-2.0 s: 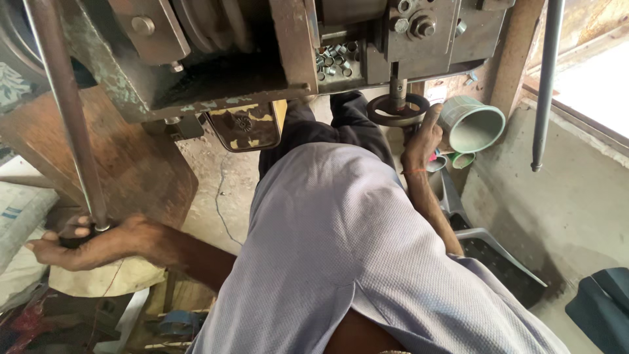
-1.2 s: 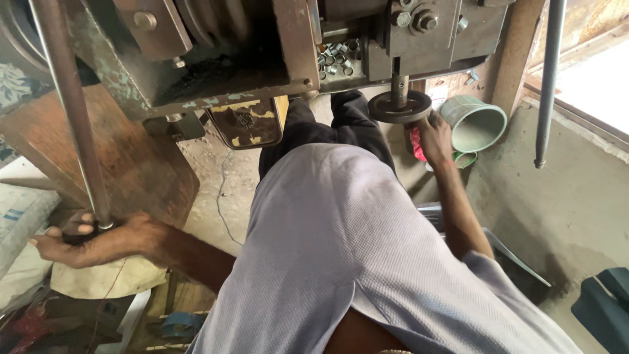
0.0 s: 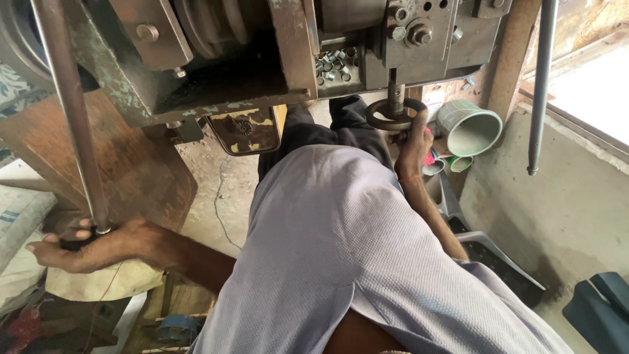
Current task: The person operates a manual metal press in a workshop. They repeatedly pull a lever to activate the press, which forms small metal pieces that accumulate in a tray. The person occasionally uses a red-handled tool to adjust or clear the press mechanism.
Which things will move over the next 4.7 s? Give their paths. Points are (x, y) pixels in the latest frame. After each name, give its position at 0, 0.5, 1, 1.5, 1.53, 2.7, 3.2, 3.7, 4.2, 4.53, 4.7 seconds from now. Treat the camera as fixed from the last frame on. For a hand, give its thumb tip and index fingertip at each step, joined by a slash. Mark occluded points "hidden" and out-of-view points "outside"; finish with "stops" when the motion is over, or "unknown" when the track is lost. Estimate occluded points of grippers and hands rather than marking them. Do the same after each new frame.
left hand: (45, 257)/(31, 243) (46, 255)/(48, 233) (44, 251)/(56, 235) (34, 250)/(55, 238) (36, 249)/(56, 237) (40, 250)/(53, 231) (42, 251)/(50, 231) (32, 248)/(57, 236) (38, 255)/(47, 233) (41, 255)/(43, 234) (40, 255)/(51, 233)
right hand: (423, 115)/(399, 126) (442, 109)/(411, 123) (413, 130)/(405, 133) (366, 121)/(369, 122) (368, 124)/(370, 123) (412, 115)/(398, 131) (392, 136)/(386, 142) (368, 133)/(367, 119) (400, 119)/(388, 134) (438, 112)/(405, 115) (442, 108)/(409, 118)

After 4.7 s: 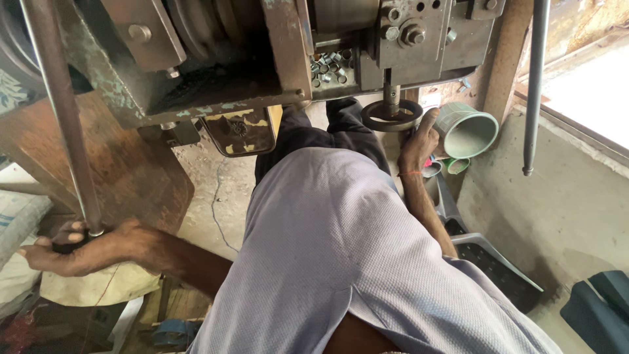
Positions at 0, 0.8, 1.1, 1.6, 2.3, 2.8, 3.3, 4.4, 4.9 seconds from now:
right hand: (439, 110)/(407, 120) (383, 129)/(379, 123) (369, 122)/(369, 119) (373, 130)/(368, 136) (421, 112)/(406, 137) (392, 139)/(388, 143) (360, 133)/(364, 134) (430, 111)/(406, 123) (411, 134)/(399, 138)

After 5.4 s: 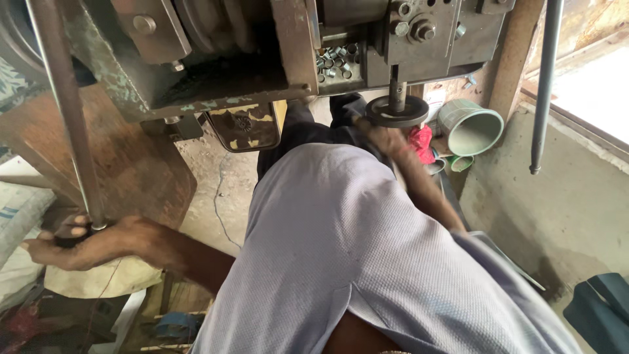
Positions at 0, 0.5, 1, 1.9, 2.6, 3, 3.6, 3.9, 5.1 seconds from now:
left hand: (39, 252)/(51, 232) (37, 255)/(25, 241) (42, 256)/(44, 231) (59, 245)/(63, 230) (37, 252)/(49, 233) (41, 256)/(35, 234) (40, 246)/(58, 232) (40, 247)/(57, 232) (41, 253)/(39, 232)
right hand: (360, 123)/(370, 122) (390, 118)/(382, 132) (442, 105)/(414, 116) (395, 115)/(391, 111) (383, 124)/(377, 134) (444, 107)/(411, 107) (374, 111)/(376, 114) (391, 134)/(386, 136) (442, 111)/(411, 107)

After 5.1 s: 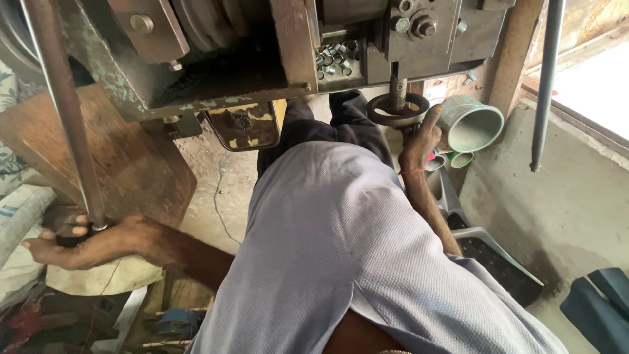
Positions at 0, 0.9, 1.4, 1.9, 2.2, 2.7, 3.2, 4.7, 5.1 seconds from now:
left hand: (43, 252)/(40, 231) (44, 246)/(59, 231) (31, 243)/(50, 227) (42, 253)/(36, 231) (40, 252)/(27, 236) (37, 249)/(44, 230) (57, 248)/(64, 236) (44, 253)/(41, 232) (40, 249)/(55, 230)
right hand: (442, 110)/(412, 106) (414, 130)/(405, 136) (369, 124)/(372, 119) (386, 120)/(379, 141) (449, 107)/(415, 112) (365, 116)/(365, 120) (385, 117)/(385, 112) (406, 112)/(398, 128) (412, 128)/(402, 130)

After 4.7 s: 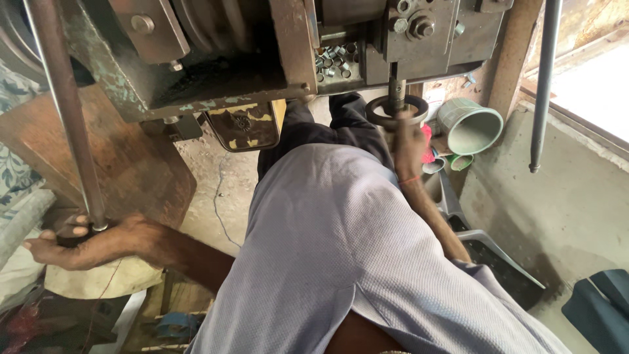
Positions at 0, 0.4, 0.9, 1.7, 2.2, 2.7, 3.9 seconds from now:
left hand: (44, 254)/(40, 233) (40, 250)/(55, 231) (30, 253)/(48, 233) (42, 255)/(43, 231) (40, 258)/(45, 231) (42, 246)/(51, 232) (40, 254)/(32, 233)
right hand: (404, 114)/(397, 130) (411, 129)/(401, 131) (374, 121)/(374, 113) (438, 110)/(408, 107) (369, 121)/(367, 127) (364, 127)/(370, 126) (442, 105)/(410, 103)

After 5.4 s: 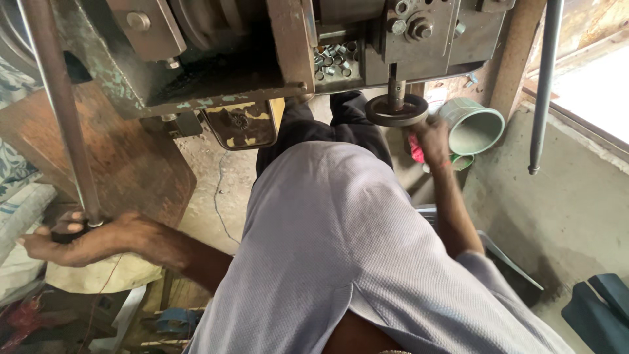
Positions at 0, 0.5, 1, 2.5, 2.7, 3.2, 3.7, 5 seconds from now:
left hand: (38, 250)/(41, 226) (37, 254)/(31, 234) (40, 252)/(32, 231) (36, 254)/(46, 231) (44, 254)/(40, 232) (41, 253)/(46, 230) (48, 252)/(44, 230) (39, 251)/(28, 231)
right hand: (413, 125)/(408, 120) (432, 109)/(405, 105) (406, 113)/(398, 130) (399, 118)/(384, 134) (433, 110)/(402, 111) (434, 109)/(407, 127) (406, 139)/(396, 138) (441, 110)/(410, 107)

